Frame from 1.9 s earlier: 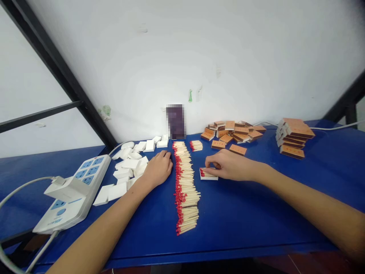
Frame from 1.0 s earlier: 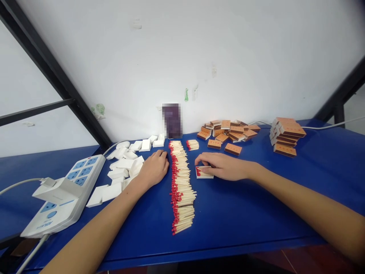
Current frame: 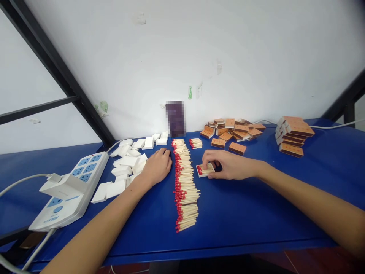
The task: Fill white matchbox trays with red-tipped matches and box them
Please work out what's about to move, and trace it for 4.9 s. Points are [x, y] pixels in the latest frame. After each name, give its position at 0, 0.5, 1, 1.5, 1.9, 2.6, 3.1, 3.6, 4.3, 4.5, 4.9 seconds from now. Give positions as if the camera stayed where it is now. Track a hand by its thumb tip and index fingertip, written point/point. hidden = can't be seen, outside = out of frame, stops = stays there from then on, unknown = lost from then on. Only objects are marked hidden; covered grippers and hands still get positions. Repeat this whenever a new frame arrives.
orange matchbox sleeve: [238, 148] [238, 148] [235, 159] [224, 169] [219, 171] [253, 143] [295, 146] stops
left hand: [169, 157]/[170, 155] [169, 157]/[170, 155] [168, 149]/[171, 146] [208, 174]/[200, 167] [211, 178]/[202, 171] [177, 136]/[166, 144] [163, 157]/[151, 165] [157, 158]/[154, 153] [161, 156]/[155, 159] stops
right hand: [208, 178]/[207, 172] [211, 165]/[212, 160] [239, 164]/[237, 157] [227, 177]/[222, 167] [220, 180]/[217, 169] [254, 148]/[251, 142] [297, 153]/[293, 147] [286, 151]/[279, 144] [214, 148]/[210, 147] [212, 149]/[210, 149] [196, 151]/[190, 135]

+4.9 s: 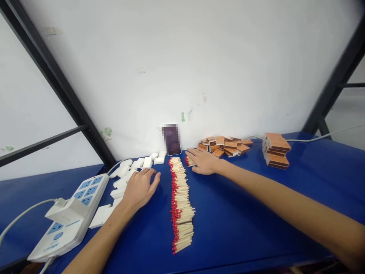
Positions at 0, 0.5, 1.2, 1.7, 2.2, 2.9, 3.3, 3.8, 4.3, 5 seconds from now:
white matchbox tray: [139, 185] [139, 185] [139, 185] [139, 185] [139, 185] [139, 185] [139, 185] [207, 197] stops
small pile of red-tipped matches: [190, 161] [193, 167] [198, 175] stops
left hand: [159, 174]/[156, 178] [163, 175]/[162, 179] [229, 201]/[225, 203] [213, 199]/[227, 197] [186, 182]/[190, 186] [176, 175]/[163, 187] [178, 177]/[179, 182] [200, 218]/[201, 212] [197, 210]/[206, 215] [196, 208]/[195, 209]
right hand: [192, 168]/[186, 153] [194, 173]/[190, 163] [215, 168]/[200, 160] [218, 163]/[203, 158] [205, 178]/[207, 181] [201, 183]/[200, 187] [205, 180]/[204, 183] [202, 181]/[204, 183] [203, 182]/[204, 185] [205, 183]/[207, 186]

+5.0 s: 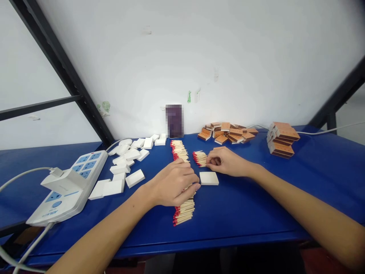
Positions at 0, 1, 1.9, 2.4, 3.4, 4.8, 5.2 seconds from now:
left hand: [199, 186]/[197, 188] [203, 204]/[207, 188] [206, 209]/[209, 193] stops

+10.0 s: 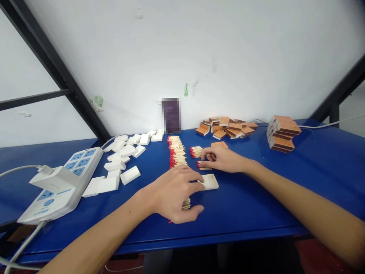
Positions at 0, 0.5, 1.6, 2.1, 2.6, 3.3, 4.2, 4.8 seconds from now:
right hand: [199, 165]/[205, 164] [199, 162]/[205, 163] [201, 159]/[204, 165] [203, 167]/[206, 170] [204, 164]/[204, 168] [204, 164]/[205, 168] [207, 163]/[206, 165] [210, 165]/[209, 165]

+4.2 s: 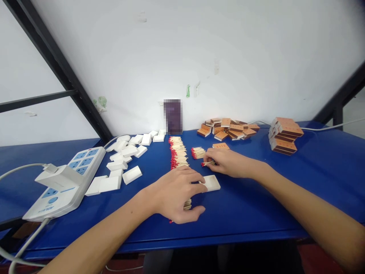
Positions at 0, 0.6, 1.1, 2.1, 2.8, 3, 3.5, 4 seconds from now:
small bunch of red-tipped matches: [207, 164] [209, 163] [210, 163] [213, 160] [210, 165] [210, 172] [208, 179] [208, 181]
left hand: [204, 212]/[208, 196] [205, 211]/[208, 195] [205, 211]/[209, 195] [205, 210]/[208, 194] [203, 208]/[207, 191] [202, 192]/[202, 184] [203, 195]/[204, 187] [203, 196]/[205, 188]
right hand: [208, 164]/[208, 166] [212, 166]/[210, 166] [211, 164]/[212, 166] [217, 161]/[214, 164] [213, 171]/[210, 170] [214, 177]/[209, 177] [212, 183]/[206, 184] [211, 184]/[209, 186]

